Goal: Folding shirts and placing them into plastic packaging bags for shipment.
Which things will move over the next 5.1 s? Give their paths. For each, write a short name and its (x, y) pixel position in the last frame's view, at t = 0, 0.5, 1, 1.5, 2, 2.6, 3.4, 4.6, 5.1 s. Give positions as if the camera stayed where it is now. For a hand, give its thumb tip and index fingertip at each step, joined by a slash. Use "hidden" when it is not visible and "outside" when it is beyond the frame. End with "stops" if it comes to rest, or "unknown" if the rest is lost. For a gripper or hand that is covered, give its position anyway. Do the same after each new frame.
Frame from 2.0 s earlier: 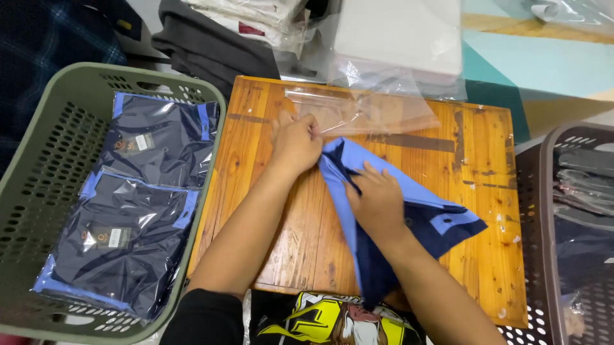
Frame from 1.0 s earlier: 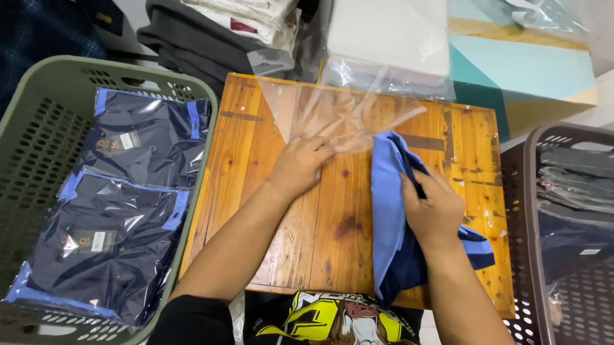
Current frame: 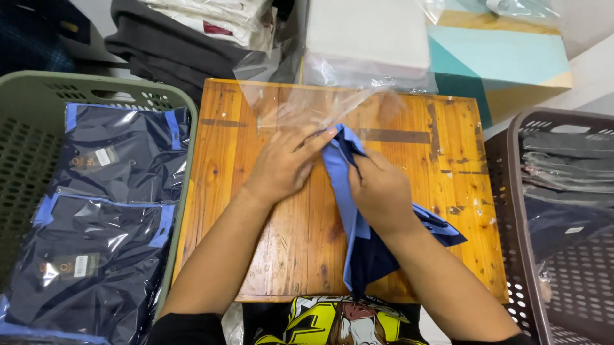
navy and light blue folded shirt: (374, 216) (346, 202) (360, 196) (340, 193) (343, 189) (345, 189) (352, 187) (358, 223) (358, 220)
clear plastic packaging bag: (312, 101) (328, 102) (335, 100) (325, 95) (330, 91) (332, 92) (345, 108) (367, 175) (372, 163)
left hand: (315, 160)/(335, 131) (319, 160)/(351, 153) (309, 142)/(333, 121) (308, 141)/(314, 109) (312, 148)/(321, 137) (318, 145)/(325, 139) (319, 139)/(301, 113) (333, 213)/(316, 186) (333, 194)/(312, 166)
right hand: (352, 160)/(352, 157) (347, 145)/(350, 143) (365, 138)/(373, 134) (333, 132)/(346, 114) (389, 145)/(386, 134) (395, 141)/(407, 136) (396, 104)/(395, 116) (408, 226)/(414, 208) (404, 180)/(410, 183)

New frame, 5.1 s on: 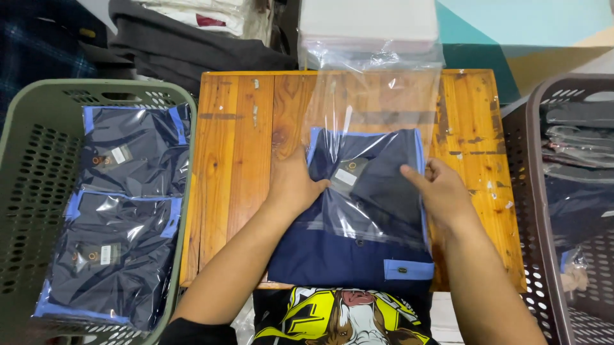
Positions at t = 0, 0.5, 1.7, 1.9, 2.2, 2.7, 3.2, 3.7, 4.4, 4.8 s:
navy and light blue folded shirt: (357, 209) (354, 211) (358, 214) (368, 160) (364, 157) (363, 156) (369, 150) (366, 151) (362, 157) (360, 154)
clear plastic packaging bag: (370, 149) (362, 146) (364, 176) (372, 112) (361, 118) (360, 118) (356, 110) (352, 114) (359, 117) (359, 117)
left hand: (331, 183)/(309, 155) (317, 168)/(319, 167) (308, 212)/(305, 189) (316, 165)/(306, 142) (323, 186)/(295, 136) (323, 190)/(324, 184) (323, 187)/(325, 183) (320, 187)/(327, 183) (305, 218)/(286, 199) (334, 222)/(332, 201)
right hand: (403, 166)/(411, 168) (396, 174)/(408, 178) (409, 212)/(423, 189) (420, 160)/(442, 132) (413, 159)/(444, 127) (330, 226)/(337, 190) (320, 133)/(324, 109) (302, 126)/(297, 94) (428, 208)/(441, 197) (394, 210)/(412, 193)

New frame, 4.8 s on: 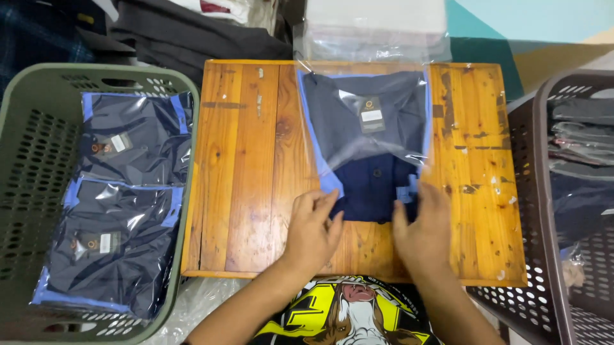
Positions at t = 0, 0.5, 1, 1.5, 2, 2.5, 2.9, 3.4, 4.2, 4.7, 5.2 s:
navy and light blue folded shirt: (366, 146) (369, 143) (371, 141) (376, 125) (376, 118) (375, 122) (366, 123) (361, 115) (364, 123) (367, 128) (366, 128)
clear plastic packaging bag: (365, 107) (365, 107) (373, 106) (375, 103) (373, 96) (374, 101) (369, 110) (368, 121) (368, 132) (370, 133) (364, 136)
left hand: (338, 214)/(338, 192) (332, 210)/(338, 206) (366, 178)/(373, 167) (313, 126)/(324, 129) (360, 153)/(346, 145) (359, 167)/(362, 162) (351, 187)/(356, 179) (353, 199)/(353, 187) (363, 218)/(359, 166) (345, 191)/(348, 184) (326, 207)/(326, 199)
right hand: (399, 203)/(417, 186) (346, 224)/(341, 196) (346, 221)/(351, 198) (391, 186)/(384, 168) (398, 172)/(390, 156) (382, 181)/(373, 166) (374, 179)/(365, 167) (370, 171)/(360, 158) (388, 197)/(389, 174) (392, 207)/(419, 183) (321, 214)/(314, 162)

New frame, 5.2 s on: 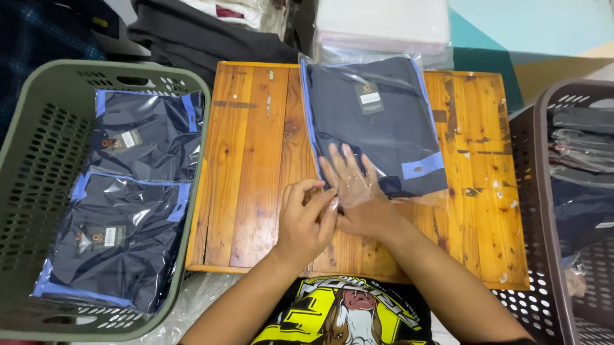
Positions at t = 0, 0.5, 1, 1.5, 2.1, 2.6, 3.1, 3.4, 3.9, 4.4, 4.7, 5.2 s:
navy and light blue folded shirt: (374, 127) (371, 128) (371, 129) (377, 130) (378, 129) (378, 130) (378, 126) (377, 126) (369, 127) (368, 127) (366, 128) (363, 120)
left hand: (334, 201)/(335, 193) (321, 145)/(297, 141) (316, 117)/(310, 119) (321, 92)/(298, 90) (318, 80)/(314, 77) (321, 81)/(296, 81) (323, 96)/(293, 91) (332, 178)/(302, 158) (319, 228)/(310, 190) (309, 196)/(303, 197) (302, 199)/(302, 203) (299, 199)/(301, 200)
right hand: (328, 210)/(323, 159) (326, 211)/(336, 158) (336, 213)/(351, 157) (333, 216)/(341, 161) (330, 221)/(333, 165) (328, 209)/(333, 160) (336, 203)/(340, 154) (340, 197)/(344, 151) (332, 190)/(342, 146) (328, 191)/(341, 147) (326, 183)/(342, 141) (322, 170)/(339, 129)

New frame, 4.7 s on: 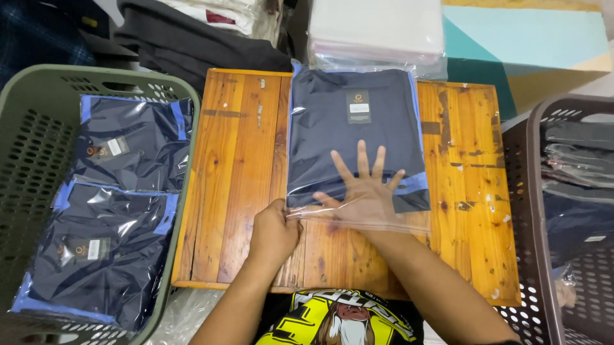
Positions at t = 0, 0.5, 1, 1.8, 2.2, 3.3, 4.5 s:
navy and light blue folded shirt: (357, 142) (354, 134) (354, 135) (357, 143) (363, 153) (361, 205) (359, 201)
clear plastic packaging bag: (358, 149) (354, 143) (356, 146) (358, 154) (363, 160) (361, 194) (359, 189)
left hand: (292, 212)/(292, 215) (289, 212)/(291, 212) (309, 206)/(285, 172) (292, 173)/(286, 151) (292, 181)/(301, 167) (308, 150)/(292, 133) (300, 107)/(297, 103)
right hand: (316, 196)/(333, 153) (312, 183)/(331, 140) (386, 248)/(385, 231) (431, 184)/(422, 171) (448, 180)/(424, 186) (420, 160)/(434, 146) (356, 138)/(351, 128)

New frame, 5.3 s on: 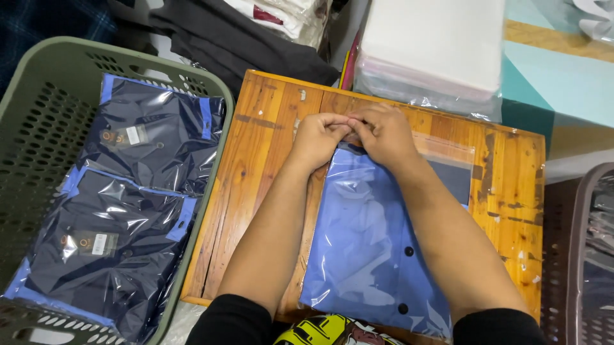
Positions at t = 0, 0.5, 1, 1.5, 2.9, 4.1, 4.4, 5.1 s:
left hand: (350, 129)/(353, 118) (345, 127)/(353, 116) (341, 125)/(336, 104) (339, 125)/(337, 107) (337, 123)/(341, 103) (383, 144)/(392, 121) (380, 143)/(384, 139) (383, 149)/(379, 144)
right hand: (349, 120)/(348, 118) (353, 113)/(353, 111) (485, 90)/(481, 96) (550, 134)/(552, 113) (409, 152)/(415, 134) (409, 144)/(409, 135) (420, 157)/(422, 139) (445, 168)/(450, 164)

